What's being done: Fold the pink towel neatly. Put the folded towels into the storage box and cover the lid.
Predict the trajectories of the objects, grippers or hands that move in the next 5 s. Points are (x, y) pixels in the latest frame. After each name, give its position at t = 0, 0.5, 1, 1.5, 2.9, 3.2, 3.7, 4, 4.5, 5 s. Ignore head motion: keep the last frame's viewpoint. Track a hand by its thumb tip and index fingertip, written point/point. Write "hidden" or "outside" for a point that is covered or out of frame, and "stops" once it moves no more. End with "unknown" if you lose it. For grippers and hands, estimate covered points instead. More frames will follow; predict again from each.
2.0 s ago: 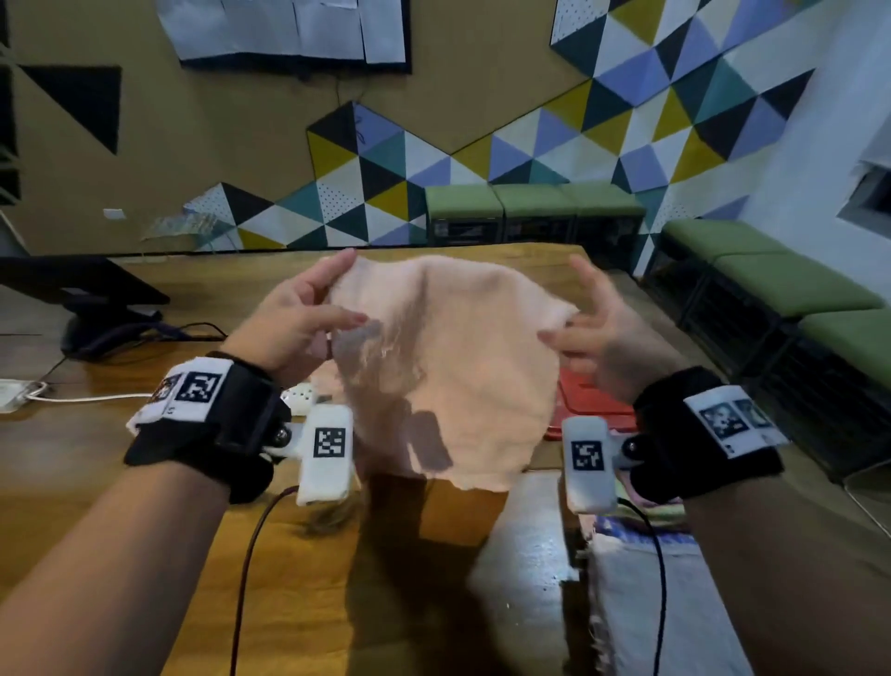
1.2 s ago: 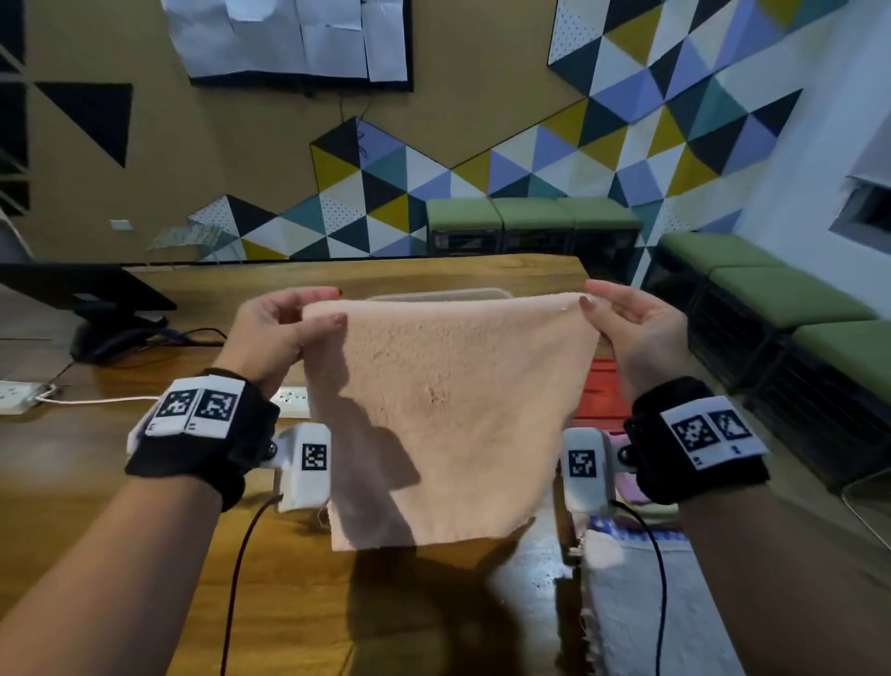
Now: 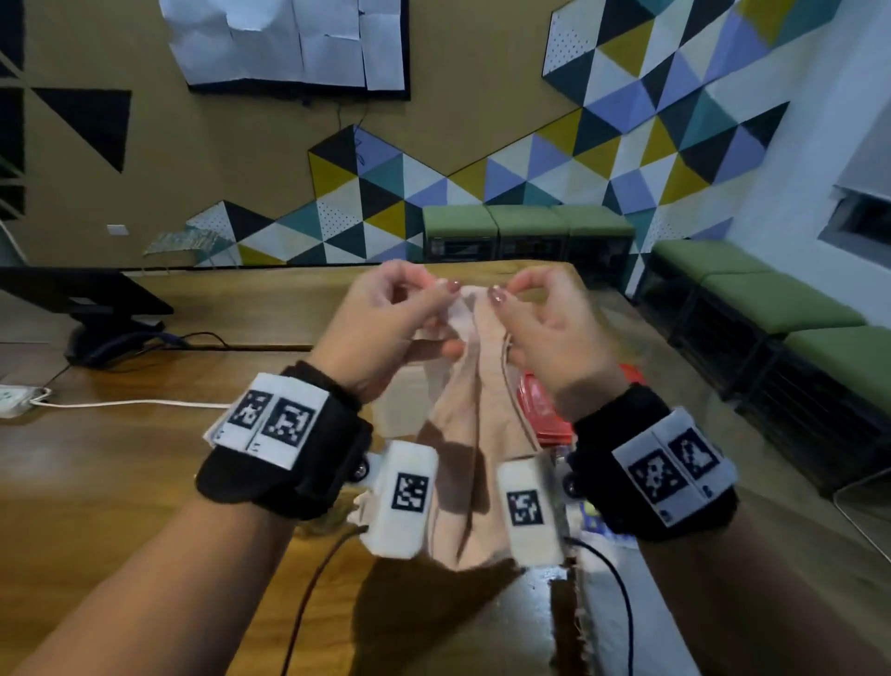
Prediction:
pale pink towel: (471, 425) (473, 422) (476, 396) (469, 542) (670, 581) (655, 602) (680, 611) stops
clear plastic storage box: (404, 397) (404, 397) (404, 397) (404, 397) (404, 397) (404, 397) (404, 397) (466, 353) (487, 432) (519, 531)
left hand: (458, 288)/(449, 291) (441, 410)/(446, 380) (423, 412)/(451, 387) (442, 503)/(444, 493) (633, 513)/(637, 458) (599, 478)/(606, 448) (496, 401)/(493, 361) (464, 398)/(462, 355) (487, 459)/(482, 449) (501, 583)/(498, 567)
right hand: (493, 295)/(504, 287) (517, 329)/(526, 310) (537, 411)/(540, 377) (510, 502)/(509, 481) (734, 563)/(704, 521) (686, 551)/(711, 500) (587, 609)/(603, 581) (588, 610)/(605, 588) (584, 616)/(600, 551) (603, 605)/(604, 554)

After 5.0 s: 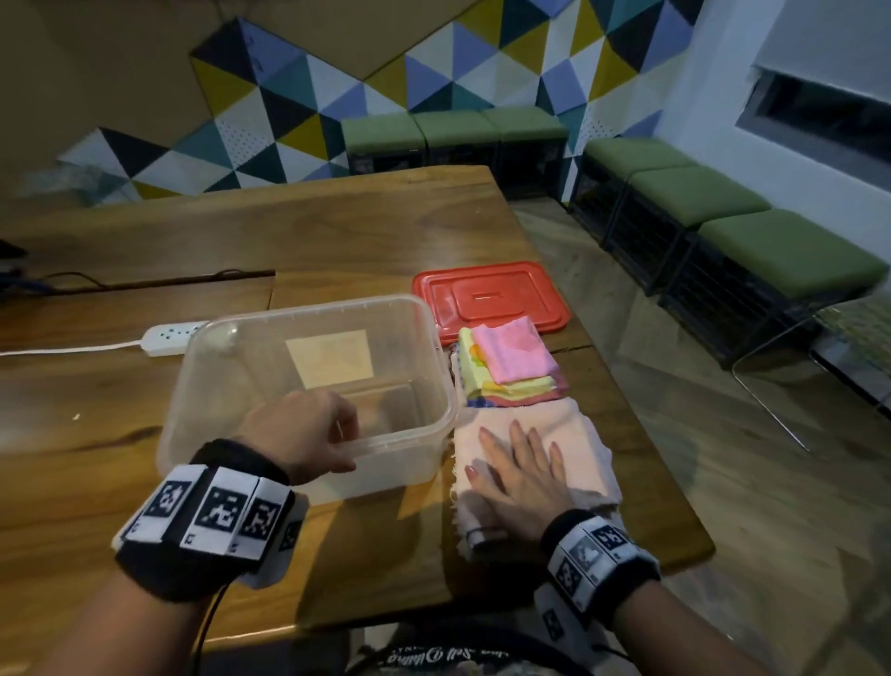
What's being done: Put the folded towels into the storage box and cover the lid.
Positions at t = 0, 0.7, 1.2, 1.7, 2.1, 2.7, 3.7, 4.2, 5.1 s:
pale pink towel: (536, 457) (529, 460) (569, 445) (333, 306) (295, 389) (307, 417) (313, 419) (308, 415) (291, 339)
folded white towels: (480, 537) (542, 544) (579, 547) (377, 495) (241, 461) (226, 460) (235, 453) (225, 454) (246, 319)
stack of colorful folded cloths: (508, 360) (508, 360) (508, 360) (508, 360) (508, 360) (508, 366) (506, 338) (382, 248) (343, 373)
left hand: (361, 460)/(354, 446) (519, 459)/(493, 468) (554, 465)/(548, 448) (324, 308)/(294, 279) (290, 388)/(254, 377) (303, 396)/(292, 371) (299, 395)/(295, 371) (295, 389)/(288, 363) (346, 346)/(316, 343)
right hand: (470, 468)/(480, 427) (551, 467)/(580, 471) (599, 468)/(571, 462) (379, 324)/(414, 302) (357, 408)/(356, 370) (469, 374)/(467, 334) (497, 344)/(508, 310) (420, 269)/(429, 212) (336, 426)/(331, 378)

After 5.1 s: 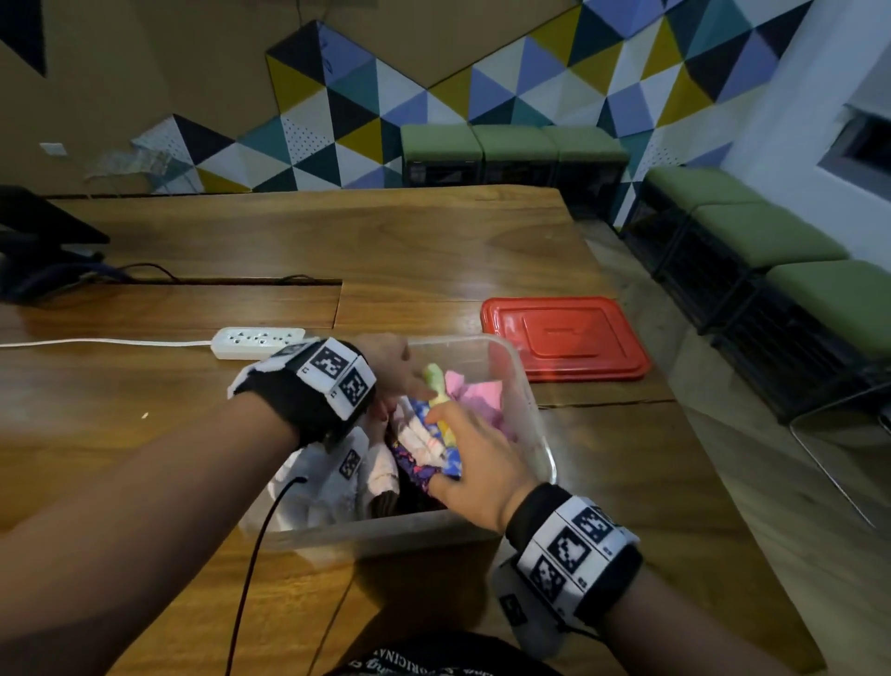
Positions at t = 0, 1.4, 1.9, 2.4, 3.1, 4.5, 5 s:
stack of colorful folded cloths: (445, 425) (491, 406) (469, 459) (476, 462) (462, 429) hidden hidden
red plastic lid: (564, 336) (564, 336) (569, 345) (580, 351) (527, 272) (402, 407) (419, 401)
left hand: (440, 389)/(402, 377) (466, 447)/(481, 389) (467, 452)/(465, 440) (486, 440)/(477, 423) (415, 190)/(423, 206) (311, 488)/(289, 361) (331, 475)/(307, 350)
right hand: (427, 478)/(424, 423) (566, 398)/(544, 365) (563, 392)/(555, 376) (569, 408)/(557, 383) (558, 171)/(552, 122) (485, 475)/(491, 353) (494, 472)/(508, 357)

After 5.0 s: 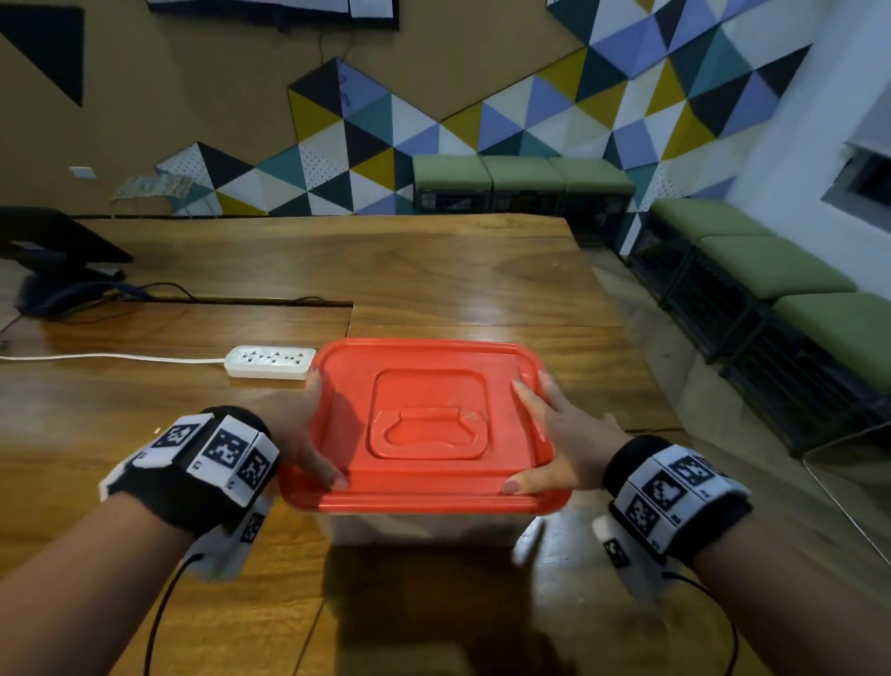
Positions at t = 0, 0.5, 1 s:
left hand: (339, 494)/(319, 370) (370, 488)/(424, 354) (406, 476)/(420, 365)
right hand: (501, 496)/(515, 381) (476, 503)/(450, 384) (467, 469)/(459, 373)

